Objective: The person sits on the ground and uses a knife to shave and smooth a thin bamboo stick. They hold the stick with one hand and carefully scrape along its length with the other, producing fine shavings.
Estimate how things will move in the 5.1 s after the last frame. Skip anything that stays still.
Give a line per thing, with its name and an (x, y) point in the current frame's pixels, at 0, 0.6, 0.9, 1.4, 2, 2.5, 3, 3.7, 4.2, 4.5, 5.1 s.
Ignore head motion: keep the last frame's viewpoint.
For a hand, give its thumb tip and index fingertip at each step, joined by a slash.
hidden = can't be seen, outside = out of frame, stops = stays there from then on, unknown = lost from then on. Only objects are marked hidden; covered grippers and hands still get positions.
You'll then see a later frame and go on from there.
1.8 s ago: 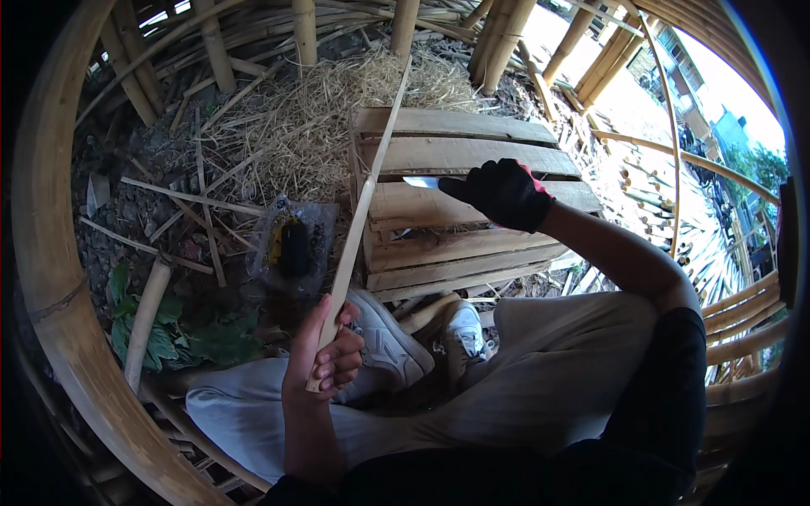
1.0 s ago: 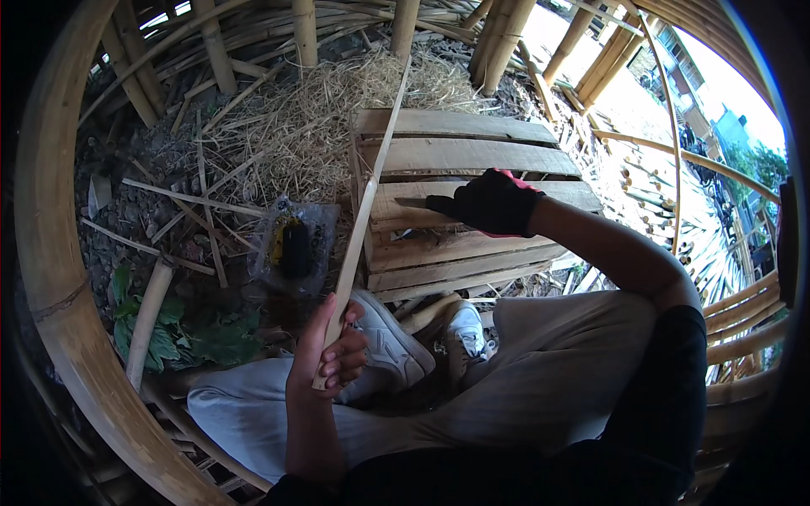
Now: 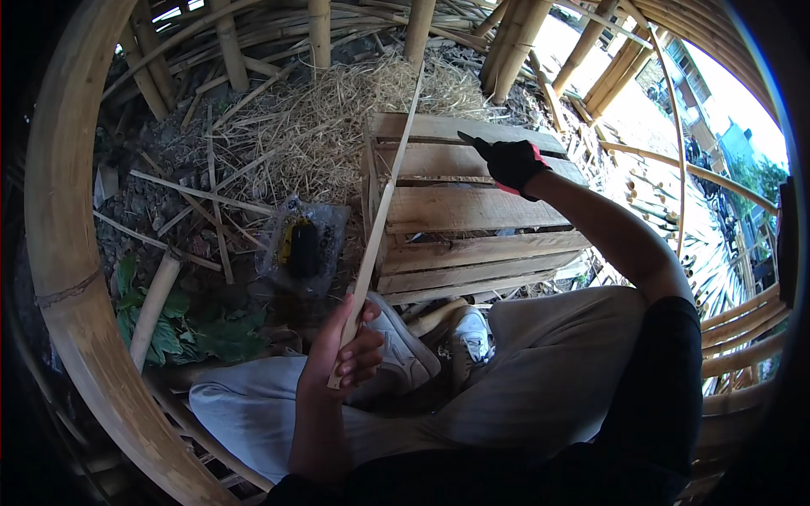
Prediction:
thin bamboo strip: (382, 211) (387, 208) (385, 210) (386, 210) (352, 213) (378, 207) (424, 212) (433, 224) (432, 228) (428, 230) (422, 226)
small knife: (475, 142) (462, 146) (457, 139) (436, 152) (420, 162) (473, 127) (434, 183) (440, 212) (437, 206) (436, 196) (427, 206)
left hand: (348, 294)/(369, 318) (349, 295)/(371, 318) (350, 297)/(372, 318) (349, 295)/(372, 319) (324, 295)/(350, 319) (368, 312)/(377, 329) (406, 325)/(417, 319) (396, 312)/(426, 326) (396, 318)/(417, 334) (375, 309)/(394, 324) (369, 307)/(380, 319)
right hand: (497, 159)/(472, 134) (469, 169)/(457, 146) (473, 162)/(460, 136) (457, 172)/(433, 146) (454, 170)/(429, 156) (477, 140)/(476, 129) (452, 195)/(447, 201) (455, 218)/(461, 234) (454, 219)/(458, 231) (455, 215)/(452, 220) (439, 210)/(451, 227)

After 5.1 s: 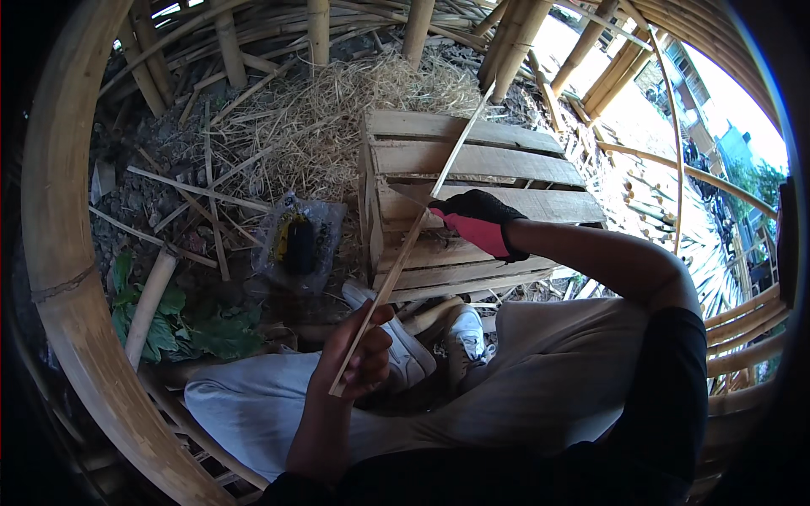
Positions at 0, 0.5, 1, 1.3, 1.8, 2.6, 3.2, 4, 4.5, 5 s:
small knife: (424, 205) (425, 201) (411, 213) (423, 204) (426, 193) (408, 214) (410, 218) (417, 205) (414, 212) (406, 221)
right hand: (436, 209)/(447, 226) (441, 209)/(452, 227) (425, 217)/(436, 234) (444, 215)/(445, 226) (435, 216)/(448, 238) (420, 222)/(437, 245) (426, 226)/(438, 243) (420, 231)/(428, 247) (417, 224)/(430, 245) (408, 241)/(422, 262)

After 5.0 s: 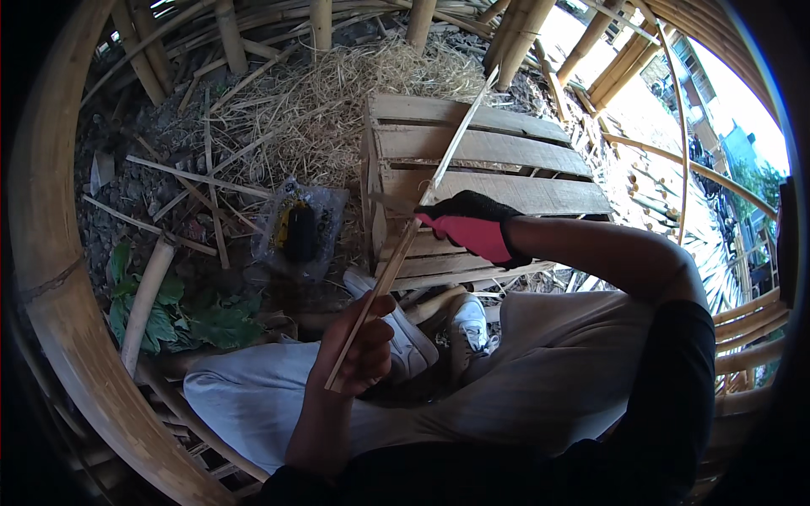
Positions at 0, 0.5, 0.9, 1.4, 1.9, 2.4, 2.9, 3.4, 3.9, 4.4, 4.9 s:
thin bamboo strip: (416, 219) (412, 221) (422, 222) (434, 223) (433, 223) (431, 221) (427, 222) (430, 219) (426, 222) (421, 226) (417, 227)
small knife: (409, 207) (398, 211) (414, 203) (423, 208) (423, 207) (422, 202) (412, 220) (408, 233) (399, 251) (395, 259) (412, 200)
left hand: (362, 296)/(369, 309) (360, 297)/(368, 308) (372, 303)/(401, 312) (390, 321)/(421, 336) (384, 309)/(415, 324) (376, 304)/(406, 322) (373, 303)/(405, 324) (379, 302)/(407, 327) (378, 304)/(401, 328) (372, 301)/(403, 323) (358, 326)/(413, 311)
right hand: (410, 228)/(425, 251) (414, 241)/(412, 247) (428, 212)/(437, 224) (438, 220)/(448, 228) (434, 219)/(445, 230) (431, 226)/(446, 236) (427, 243)/(426, 245) (431, 240)/(432, 241) (419, 244)/(450, 265) (422, 249)/(434, 262) (442, 214)/(440, 218)

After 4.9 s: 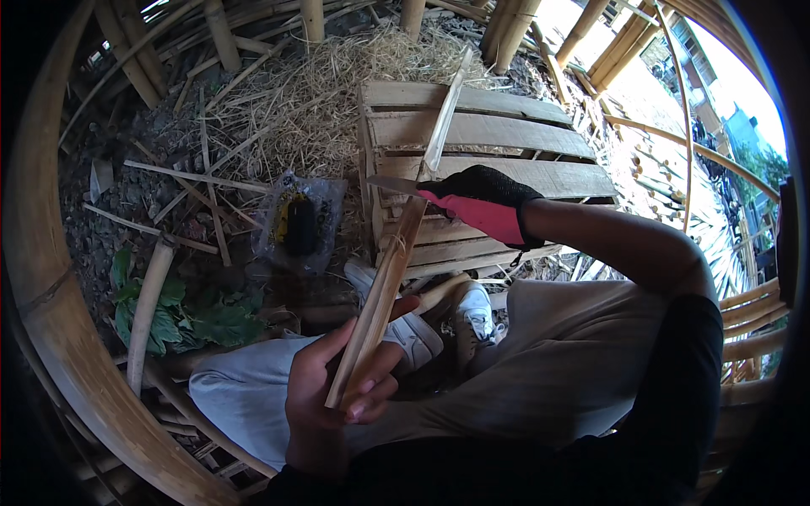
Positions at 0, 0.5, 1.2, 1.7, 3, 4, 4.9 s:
thin bamboo strip: (413, 215) (403, 212) (401, 198) (402, 198) (400, 200) (400, 205) (401, 215)
small knife: (409, 187) (427, 165) (404, 182) (404, 181) (382, 215) (394, 191) (396, 199)
left hand: (355, 320)/(411, 303) (342, 328)/(382, 298) (352, 297)/(371, 290) (351, 301)/(365, 296) (340, 303)/(357, 300) (347, 310)/(360, 307) (361, 309)/(373, 313)
right hand: (441, 201)/(439, 205) (449, 191)/(443, 194) (426, 207)/(443, 226) (426, 204)/(436, 225) (409, 223)/(414, 233) (414, 202)/(435, 220) (421, 200)/(428, 211)

